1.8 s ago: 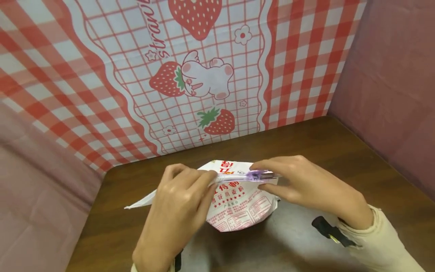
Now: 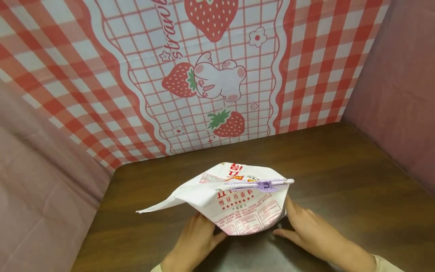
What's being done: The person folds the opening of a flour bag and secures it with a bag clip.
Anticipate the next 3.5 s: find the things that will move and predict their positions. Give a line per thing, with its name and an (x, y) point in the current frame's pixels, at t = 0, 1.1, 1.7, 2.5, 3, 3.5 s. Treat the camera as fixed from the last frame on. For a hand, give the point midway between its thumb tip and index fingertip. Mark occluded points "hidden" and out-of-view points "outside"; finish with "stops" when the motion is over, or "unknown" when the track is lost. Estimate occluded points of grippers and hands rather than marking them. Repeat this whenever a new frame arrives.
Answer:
white flour bag with purple clip: (238, 201) (236, 199) (234, 186) (233, 172) (231, 160) (228, 151)
left hand: (232, 220) (232, 213) (229, 201) (228, 187) (226, 174) (225, 164)
right hand: (279, 208) (275, 203) (272, 193) (267, 180) (263, 169) (259, 160)

